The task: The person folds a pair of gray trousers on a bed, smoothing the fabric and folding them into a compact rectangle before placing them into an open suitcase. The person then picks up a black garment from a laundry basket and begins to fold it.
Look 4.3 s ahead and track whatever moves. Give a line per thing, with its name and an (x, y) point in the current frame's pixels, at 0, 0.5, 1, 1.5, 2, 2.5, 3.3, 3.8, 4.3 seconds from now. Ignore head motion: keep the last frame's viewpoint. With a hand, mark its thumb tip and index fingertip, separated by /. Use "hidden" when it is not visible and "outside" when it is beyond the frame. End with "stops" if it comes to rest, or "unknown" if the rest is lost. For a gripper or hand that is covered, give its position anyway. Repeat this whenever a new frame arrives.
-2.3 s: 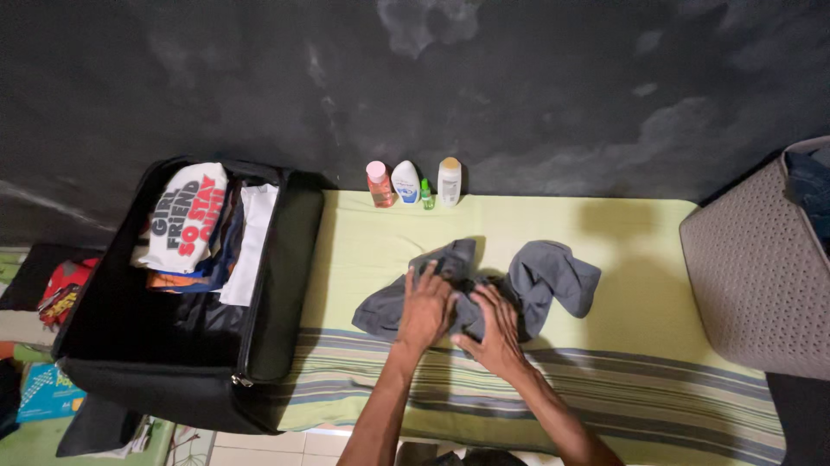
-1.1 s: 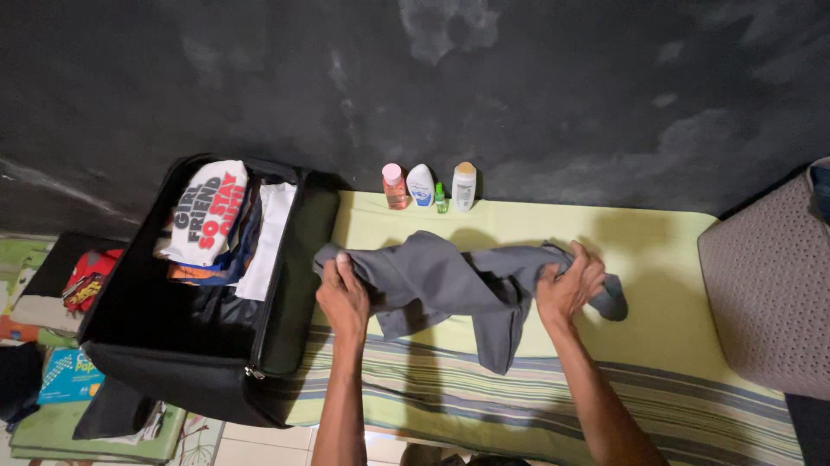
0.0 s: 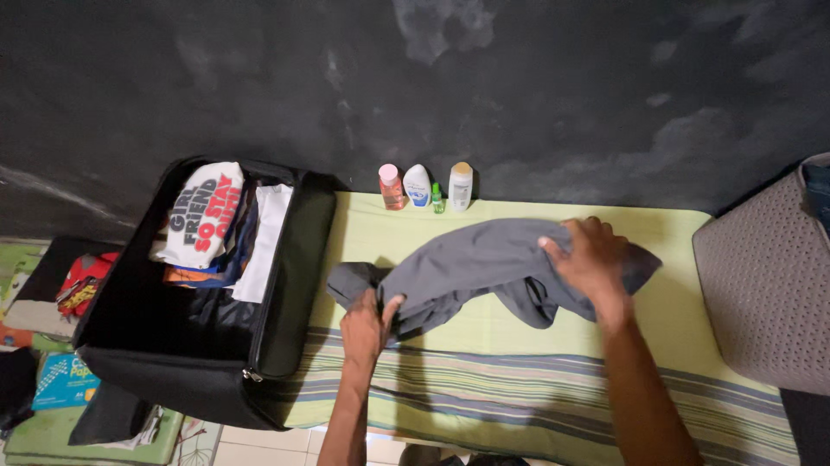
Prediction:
gray trousers: (482, 263) (472, 296) (473, 304) (471, 290) (445, 290) (452, 299) (429, 309) (435, 313) (438, 306)
left hand: (398, 299)/(375, 304) (417, 338)/(426, 293) (436, 346)/(438, 313) (438, 326)/(433, 293) (348, 291)/(302, 272) (398, 327)/(400, 313) (434, 339)/(424, 321) (419, 280)/(406, 297) (408, 317)/(413, 323)
right hand: (545, 242)/(568, 225) (510, 335)/(502, 308) (528, 328)/(537, 295) (447, 335)/(429, 306) (492, 323)/(491, 305) (522, 326)/(523, 315) (449, 303)/(458, 283) (450, 292)/(450, 285) (453, 282)/(466, 283)

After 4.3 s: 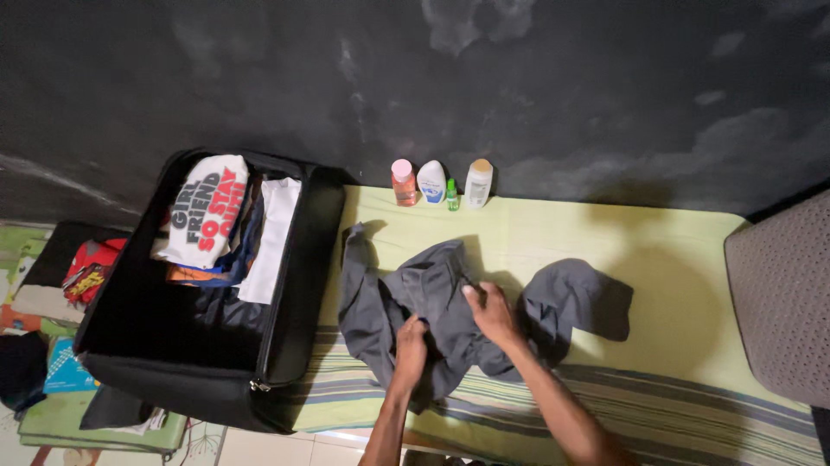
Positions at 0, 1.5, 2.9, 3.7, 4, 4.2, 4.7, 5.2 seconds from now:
gray trousers: (451, 313) (430, 280) (447, 296) (453, 310) (446, 310) (448, 306) (451, 305) (452, 312)
left hand: (420, 324)/(424, 329) (327, 304)/(313, 303) (485, 360)/(467, 356) (481, 377)/(484, 377) (515, 389)/(523, 386) (509, 386)/(527, 386) (521, 393)/(523, 387) (534, 399)/(531, 390)
right hand: (468, 289)/(481, 289) (443, 237)/(452, 216) (529, 338)/(533, 350) (540, 366)/(546, 364) (549, 359)/(549, 376) (550, 381)/(563, 396) (574, 403)/(583, 406) (594, 381)/(603, 379)

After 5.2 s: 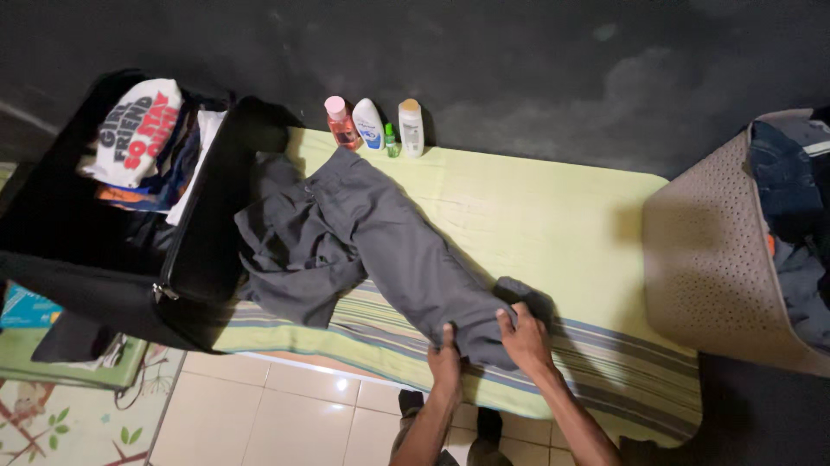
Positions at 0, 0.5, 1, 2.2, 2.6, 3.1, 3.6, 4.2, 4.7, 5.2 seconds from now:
gray trousers: (379, 249) (381, 253) (391, 259) (402, 267) (403, 265) (399, 267) (410, 272) (395, 249) (394, 244) (378, 239)
left hand: (447, 329)/(449, 324) (472, 344)/(481, 344) (500, 359)/(503, 354) (518, 387)/(531, 382) (526, 404)/(522, 394) (555, 419)/(545, 412) (496, 369)/(480, 340) (434, 316)/(424, 290) (371, 238)/(360, 220) (342, 204)/(325, 184)
right hand: (501, 313)/(512, 314) (502, 325)/(522, 319) (517, 319)/(528, 314) (555, 368)/(568, 366) (560, 373)/(567, 385) (577, 372)/(586, 369) (509, 357)/(509, 327) (441, 313)/(442, 285) (401, 268)/(408, 242) (386, 248)/(396, 224)

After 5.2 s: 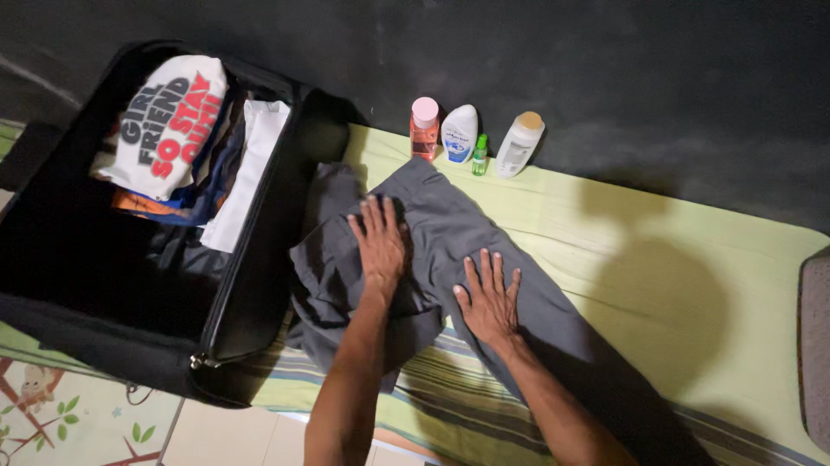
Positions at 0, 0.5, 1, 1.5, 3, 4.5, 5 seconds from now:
gray trousers: (447, 274) (445, 270) (442, 267) (453, 291) (485, 327) (507, 376) (508, 359)
left hand: (403, 224)/(385, 198) (382, 196)/(375, 184) (337, 291)/(288, 286) (337, 337)/(319, 334) outside/(501, 455) outside outside
right hand: (458, 287)/(470, 258) (451, 285)/(457, 257) (449, 282)/(451, 254) (410, 334)/(418, 312) (472, 414)/(481, 368) (503, 457)/(485, 444) (538, 445)/(550, 419)

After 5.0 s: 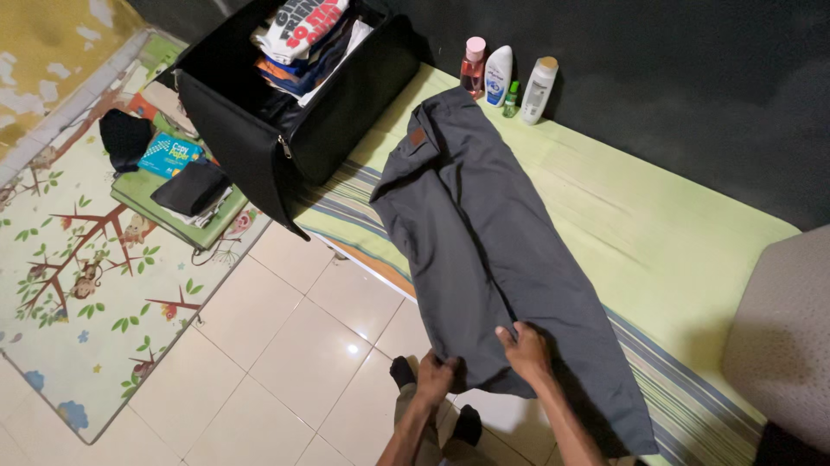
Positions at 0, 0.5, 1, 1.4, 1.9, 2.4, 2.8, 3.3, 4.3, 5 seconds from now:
gray trousers: (495, 259) (498, 254) (494, 237) (483, 226) (479, 215) (479, 216) (477, 212) (479, 214) (481, 227) (492, 221)
left hand: (455, 356)/(450, 344) (428, 286)/(408, 274) (393, 245)/(386, 247) (387, 212)/(371, 200) (360, 169)/(361, 176) (377, 192)/(370, 191) (382, 196)/(355, 189) (383, 222)/(362, 215) (396, 309)/(391, 310) (442, 276)/(446, 282)
right hand: (498, 326)/(516, 319) (477, 296)/(494, 285) (463, 246)/(473, 251) (458, 230)/(468, 241) (456, 215)/(464, 220) (431, 212)/(441, 194) (442, 208)/(460, 199) (451, 243)/(476, 237) (454, 299)/(468, 290) (432, 289)/(463, 270)

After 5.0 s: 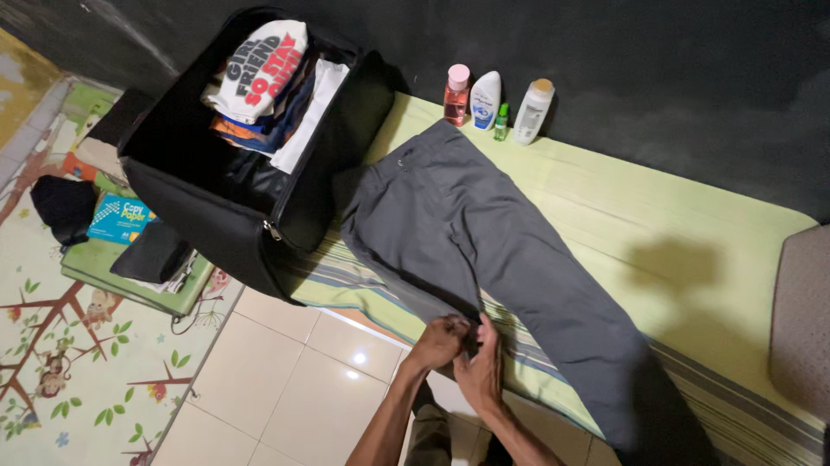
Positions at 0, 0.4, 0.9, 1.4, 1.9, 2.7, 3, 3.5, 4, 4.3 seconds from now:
gray trousers: (503, 259) (492, 259) (484, 258) (493, 246) (489, 248) (490, 240) (485, 247) (495, 256) (494, 267) (510, 277)
left hand: (463, 328)/(467, 332) (361, 240)/(340, 244) (361, 198)/(355, 210) (396, 145)/(388, 161) (444, 135)/(437, 142) (440, 124)/(435, 140) (489, 185)/(481, 166) (500, 211)/(498, 179) (529, 264)/(527, 234) (530, 263)/(527, 232)
right hand: (456, 345)/(484, 318) (461, 338)/(462, 310) (404, 318)/(401, 303) (461, 266)/(474, 282) (511, 234)/(519, 249) (524, 230)/(526, 236) (519, 236)/(520, 249) (529, 280)/(535, 279) (541, 280)/(550, 276) (573, 312)/(581, 314)

